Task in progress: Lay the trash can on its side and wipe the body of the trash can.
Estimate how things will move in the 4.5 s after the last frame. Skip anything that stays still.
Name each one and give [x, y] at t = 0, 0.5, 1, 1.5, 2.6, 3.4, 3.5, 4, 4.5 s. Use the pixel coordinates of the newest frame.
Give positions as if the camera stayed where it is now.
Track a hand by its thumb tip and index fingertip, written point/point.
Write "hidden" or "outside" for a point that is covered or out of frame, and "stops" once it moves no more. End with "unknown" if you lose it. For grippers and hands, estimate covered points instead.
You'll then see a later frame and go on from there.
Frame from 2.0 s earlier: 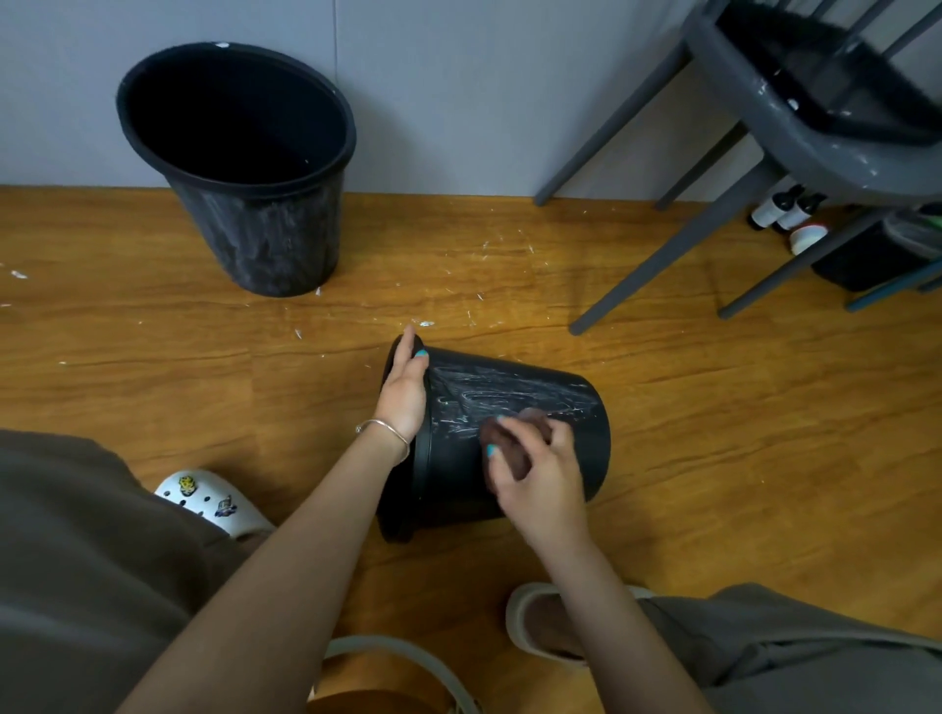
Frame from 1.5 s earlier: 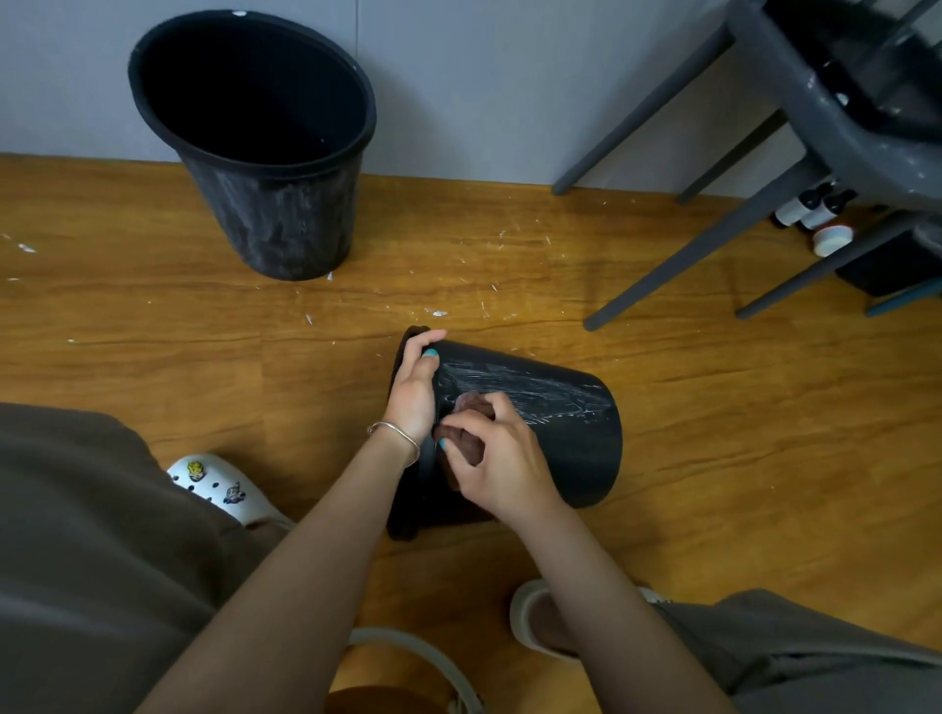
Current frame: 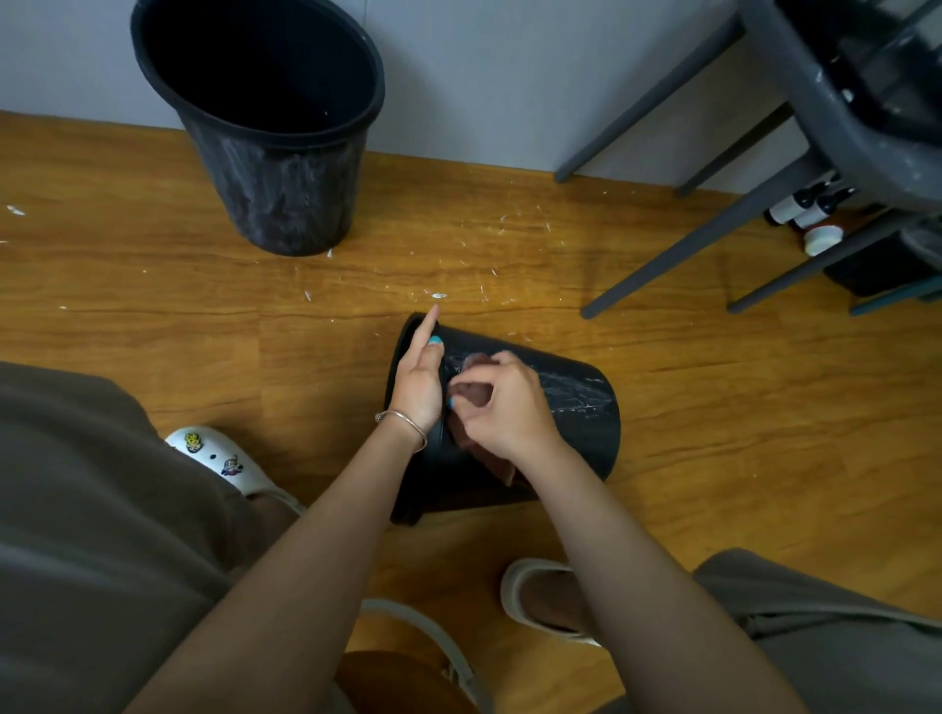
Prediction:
black plastic trash can: [500, 420] [504, 428] [503, 433] [504, 436] [510, 435] [516, 431] [514, 432] [518, 431] [519, 438]
brown rag: [474, 400] [473, 419] [469, 411] [468, 408] [482, 415] [531, 421] [489, 433] [521, 439] [572, 429]
left hand: [435, 346]/[437, 309] [436, 351]/[437, 313] [438, 352]/[421, 317] [434, 367]/[424, 348] [457, 357]/[438, 322] [458, 355]/[436, 317] [456, 355]/[436, 316] [458, 361]/[440, 319] [462, 366]/[440, 322]
right hand: [454, 397]/[443, 383] [453, 418]/[447, 401] [451, 398]/[439, 394] [454, 372]/[443, 374] [454, 422]/[465, 398] [504, 423]/[515, 411] [466, 438]/[472, 419] [501, 449]/[505, 430] [551, 430]/[557, 417]

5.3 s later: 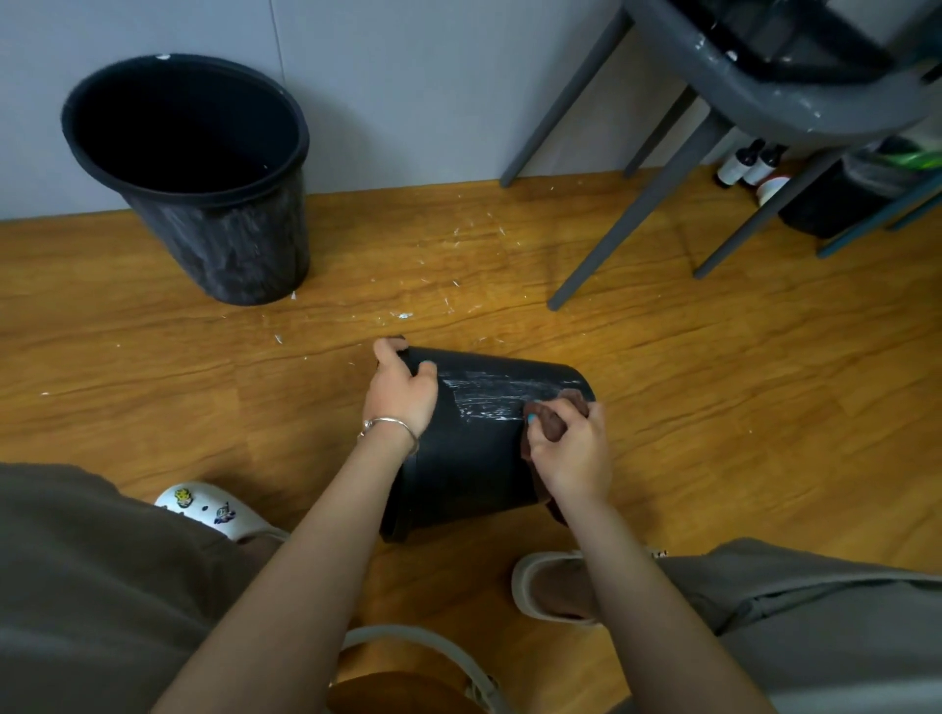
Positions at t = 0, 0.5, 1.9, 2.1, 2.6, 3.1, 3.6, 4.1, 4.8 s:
black plastic trash can: [486, 436] [486, 436] [495, 435] [496, 434] [496, 433] [497, 435] [496, 432] [497, 430] [478, 415]
brown rag: [551, 423] [594, 415] [572, 386] [607, 395] [584, 387] [614, 388] [591, 387] [594, 385] [595, 407]
left hand: [424, 359]/[405, 341] [427, 343]/[402, 328] [410, 364]/[401, 338] [409, 363]/[402, 339] [407, 362]/[401, 339] [413, 366]/[403, 341] [414, 361]/[405, 336] [415, 360]/[406, 336] [396, 346]/[391, 322]
right hand: [534, 418]/[543, 405] [577, 408]/[582, 405] [558, 383]/[561, 382] [592, 376]/[598, 377] [570, 389]/[573, 383] [598, 390]/[601, 386] [571, 396]/[573, 390] [575, 385]/[580, 380] [580, 371]/[595, 374]

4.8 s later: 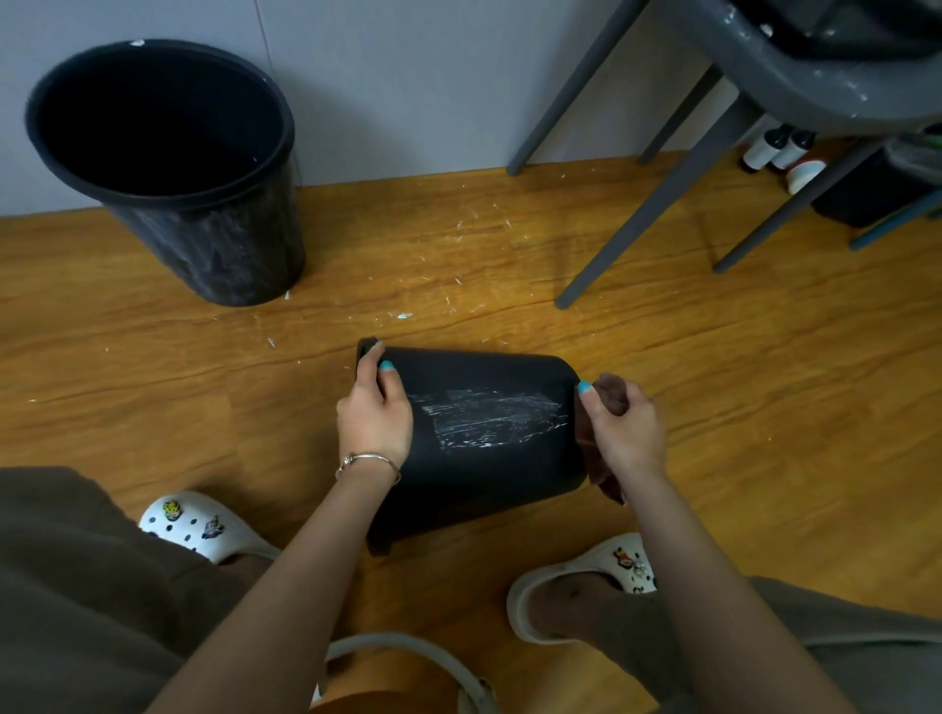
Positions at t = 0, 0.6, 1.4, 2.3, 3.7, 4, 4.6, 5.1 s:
brown rag: [601, 424] [556, 403] [550, 393] [534, 413] [509, 415] [494, 409] [462, 424] [481, 427]
right hand: [585, 386]/[602, 388] [543, 392]/[560, 391] [533, 387]/[551, 391] [511, 401]/[527, 397] [495, 410]/[514, 410] [480, 400]/[502, 410] [442, 427]/[461, 411] [459, 430]/[474, 416]

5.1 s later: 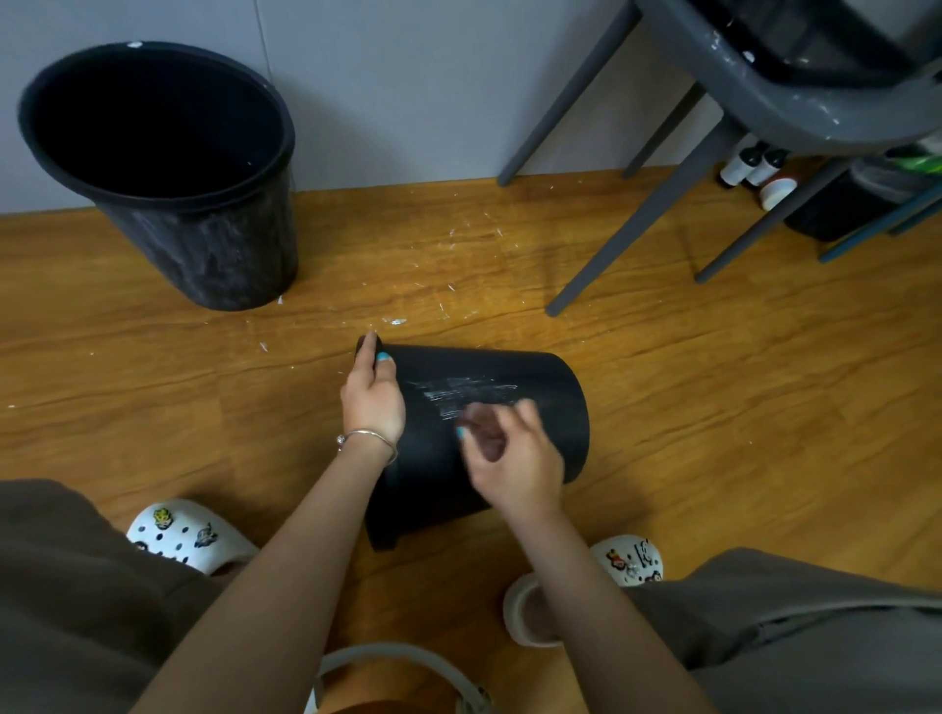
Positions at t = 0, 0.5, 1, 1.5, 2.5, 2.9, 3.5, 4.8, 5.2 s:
black plastic trash can: [471, 433] [470, 432] [468, 437] [468, 441] [470, 442] [472, 441] [474, 445] stops
brown rag: [483, 430] [428, 439] [412, 400] [481, 405] [540, 415] [506, 416] [505, 436] [530, 409] [537, 409]
left hand: [382, 358]/[369, 330] [383, 363]/[367, 329] [375, 376]/[364, 342] [384, 387]/[370, 351] [393, 381]/[377, 345] [394, 377]/[373, 342] [400, 381]/[379, 345] [403, 366]/[396, 355] [398, 367]/[389, 342]
right hand: [462, 433]/[476, 419] [404, 443]/[413, 420] [392, 399]/[406, 389] [464, 393]/[476, 384] [522, 410]/[535, 405] [490, 412]/[504, 396] [533, 389]/[540, 365] [542, 378]/[552, 373] [544, 397]/[551, 395]

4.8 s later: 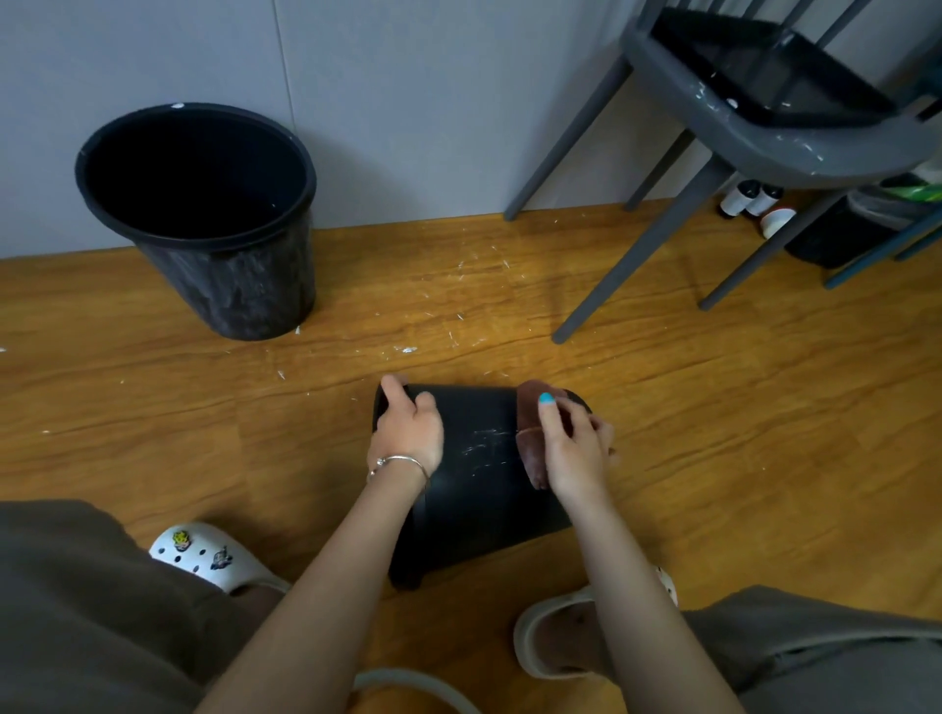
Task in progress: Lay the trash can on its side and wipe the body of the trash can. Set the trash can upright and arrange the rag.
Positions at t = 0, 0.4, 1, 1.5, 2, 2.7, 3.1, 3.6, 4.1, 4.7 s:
black plastic trash can: [487, 473] [484, 457] [494, 460] [501, 469] [499, 471] [503, 475] [505, 502] [458, 327] [444, 153] [488, 13]
brown rag: [536, 431] [543, 433] [470, 442] [533, 442] [547, 450] [476, 451] [578, 463] [536, 363] [474, 279] [502, 215]
left hand: [414, 391]/[407, 380] [408, 392]/[400, 368] [404, 400]/[395, 375] [411, 397]/[402, 373] [410, 394]/[402, 371] [412, 398]/[404, 375] [422, 401]/[408, 387] [472, 326]/[499, 309] [434, 244]/[451, 234] [448, 183]/[447, 166]
right hand: [546, 401]/[556, 397] [550, 420]/[557, 418] [468, 454]/[475, 435] [532, 450]/[537, 435] [538, 463]/[548, 445] [469, 475]/[471, 446] [575, 441]/[582, 428] [501, 350]/[495, 302] [459, 270]/[463, 242] [494, 175]/[495, 167]

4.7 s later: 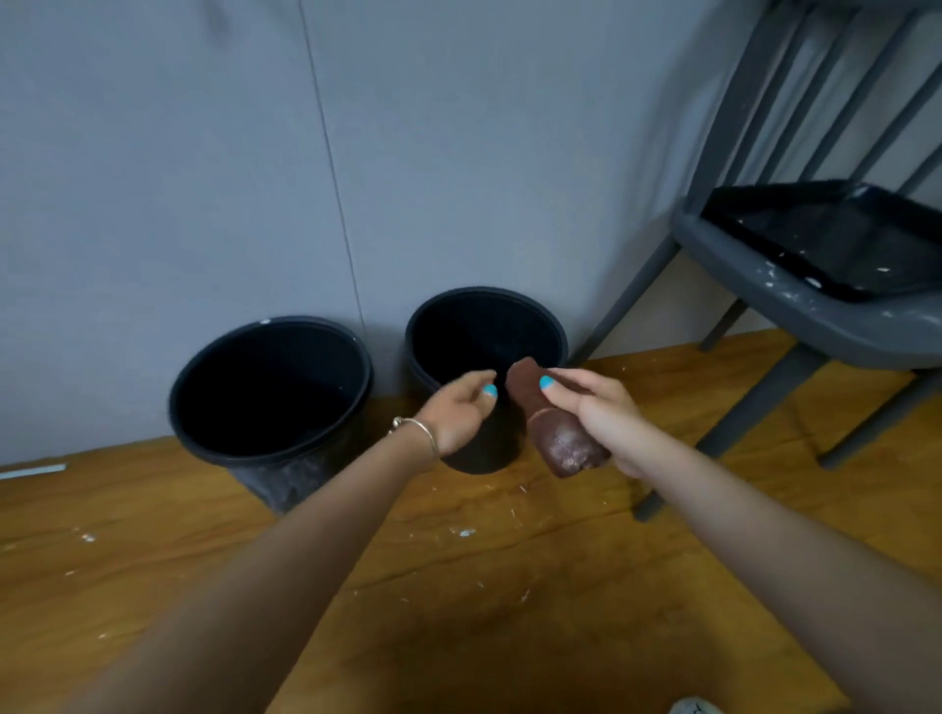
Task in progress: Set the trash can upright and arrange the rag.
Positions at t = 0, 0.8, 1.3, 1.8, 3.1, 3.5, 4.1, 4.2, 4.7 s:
brown rag: [555, 421] [539, 412] [528, 432] [556, 464] [511, 472] [507, 430] [515, 502] [525, 487] [518, 457]
left hand: [494, 394]/[494, 370] [516, 363]/[486, 365] [482, 370]/[471, 395] [490, 342]/[480, 374] [399, 335]/[431, 343] [379, 380]/[400, 358] [394, 392]/[391, 333] [372, 399]/[350, 319] [349, 349]/[370, 323]
right hand: [542, 384]/[545, 369] [568, 418]/[566, 367] [580, 392]/[592, 350] [592, 375]/[607, 373] [638, 437]/[613, 385] [648, 413]/[640, 394] [661, 418]/[635, 394] [674, 401]/[653, 377] [705, 390]/[675, 374]

